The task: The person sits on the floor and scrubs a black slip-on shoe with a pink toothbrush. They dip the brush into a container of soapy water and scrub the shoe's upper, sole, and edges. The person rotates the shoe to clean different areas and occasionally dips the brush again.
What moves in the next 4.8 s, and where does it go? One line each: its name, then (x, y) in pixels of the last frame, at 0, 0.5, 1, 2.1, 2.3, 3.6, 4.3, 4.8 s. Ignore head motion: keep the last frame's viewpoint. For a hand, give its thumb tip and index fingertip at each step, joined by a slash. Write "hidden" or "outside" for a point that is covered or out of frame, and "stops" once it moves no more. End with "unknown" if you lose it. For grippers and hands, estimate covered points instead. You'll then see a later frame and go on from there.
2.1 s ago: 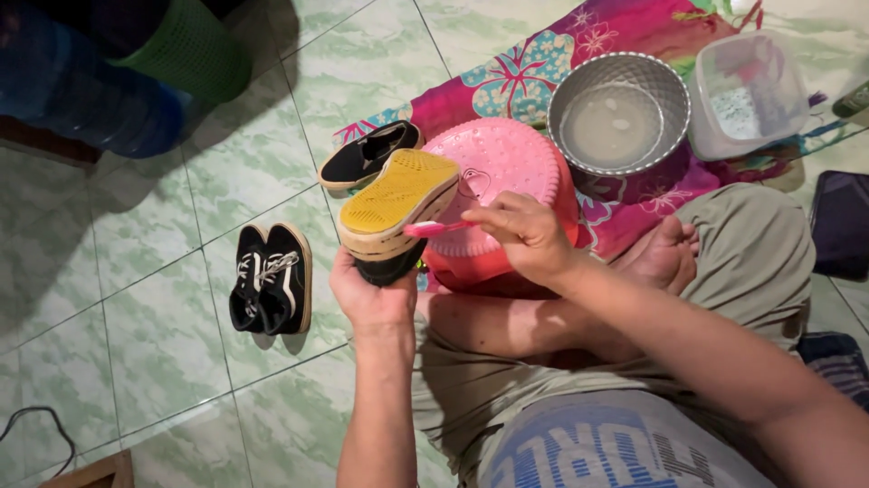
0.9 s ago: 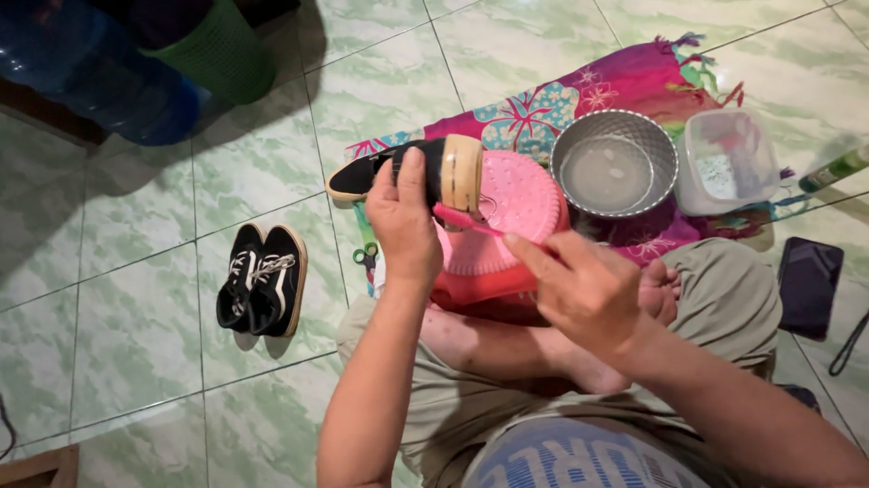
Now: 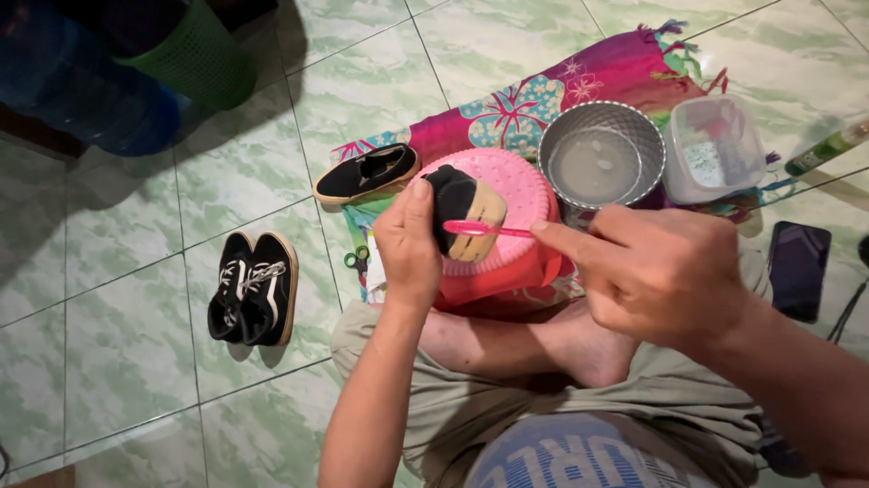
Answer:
black slip-on shoe with tan sole: (462, 214) (449, 217) (424, 225) (381, 262) (384, 265) (390, 278) stops
pink toothbrush: (494, 230) (489, 232) (471, 241) (443, 226) (392, 283) (447, 231) (428, 267) (412, 296)
left hand: (421, 186)/(446, 192) (396, 182)/(430, 199) (363, 201)/(401, 210) (292, 266)/(335, 267) (300, 271)/(341, 277) (311, 292)/(343, 317) (309, 268)/(348, 291) (308, 279)/(341, 293)
right hand: (606, 240)/(536, 231) (559, 250)/(529, 242) (529, 257)/(507, 247) (476, 247)/(458, 232) (448, 301)/(419, 283) (484, 256)/(464, 245) (474, 293)/(454, 275) (473, 313)/(443, 300)

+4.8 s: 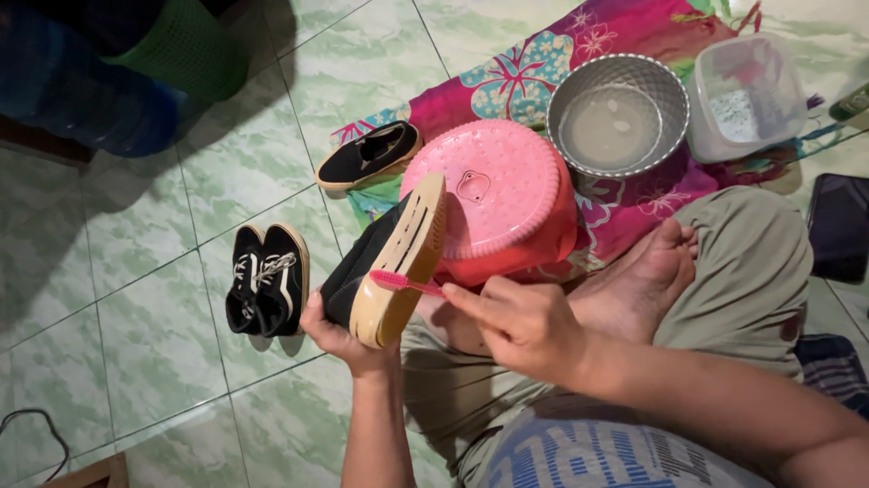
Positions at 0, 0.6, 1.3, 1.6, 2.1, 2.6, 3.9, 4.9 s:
black slip-on shoe with tan sole: (388, 264) (378, 242) (386, 210) (411, 199) (409, 190) (403, 184) (395, 192) (384, 190)
pink toothbrush: (414, 286) (402, 450) (533, 178) (447, 160) (463, 181) (446, 184) (448, 233) (493, 226)
left hand: (304, 277)/(339, 289) (294, 261)/(324, 230) (306, 203)/(327, 175) (359, 181)/(386, 161) (361, 157)/(384, 160) (355, 151)/(382, 155) (347, 161)/(372, 167) (320, 160)/(342, 159)
right hand: (479, 300)/(446, 289) (460, 408)/(428, 392) (606, 223)/(574, 193) (548, 185)/(502, 174) (575, 175)/(509, 189) (541, 158)/(491, 183) (521, 191)/(478, 214) (571, 207)/(528, 207)

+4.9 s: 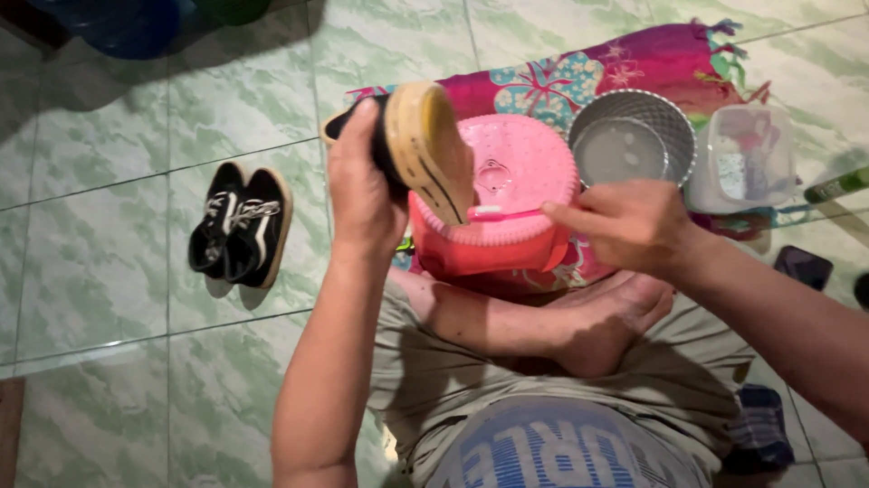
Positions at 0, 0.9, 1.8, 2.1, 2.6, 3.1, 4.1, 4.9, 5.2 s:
black slip-on shoe with tan sole: (421, 149) (410, 217) (414, 223) (423, 217) (417, 222) (414, 223) (428, 217) (470, 206) (475, 205)
pink toothbrush: (513, 214) (673, 162) (721, 157) (732, 185) (724, 185) (713, 172) (780, 196) (596, 258) (500, 291)
left hand: (366, 99)/(387, 105) (350, 258)/(343, 225) (394, 262)/(365, 236) (394, 268)/(388, 240) (389, 274)/(380, 241) (388, 278)/(379, 242) (408, 278)/(400, 251) (484, 283)/(424, 239) (492, 273)/(433, 232)
right hand: (593, 213)/(553, 203) (690, 187)/(682, 181) (737, 171)/(734, 162) (726, 175)/(750, 172) (751, 170)/(760, 165) (727, 159)/(752, 147) (795, 224)/(789, 208) unknown

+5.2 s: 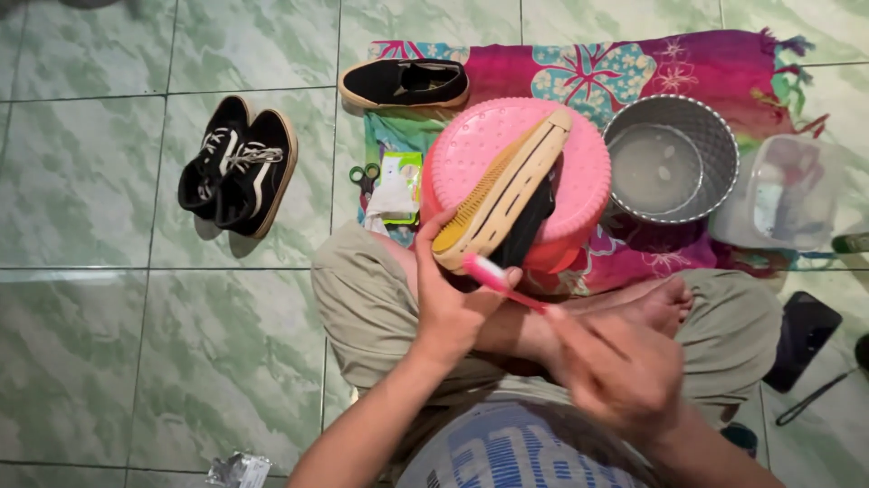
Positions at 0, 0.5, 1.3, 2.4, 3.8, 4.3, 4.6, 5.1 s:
black slip-on shoe with tan sole: (505, 197) (500, 206) (487, 211) stops
pink toothbrush: (513, 294) (496, 266) (570, 178) (546, 165) (548, 173) (557, 172) (499, 225) (518, 209)
left hand: (510, 276)/(452, 217) (497, 282)/(440, 227) (474, 276)/(429, 237) (453, 275)/(415, 238) (452, 270)/(416, 236) (455, 269)/(419, 234) (455, 265)/(420, 232) (463, 269)/(420, 232)
right hand: (590, 336)/(562, 312) (569, 298)/(535, 270) (614, 233)/(590, 216) (598, 176)/(579, 166) (585, 191)/(572, 173) (603, 192)/(580, 176) (567, 214)/(543, 212) (587, 230)/(549, 206)

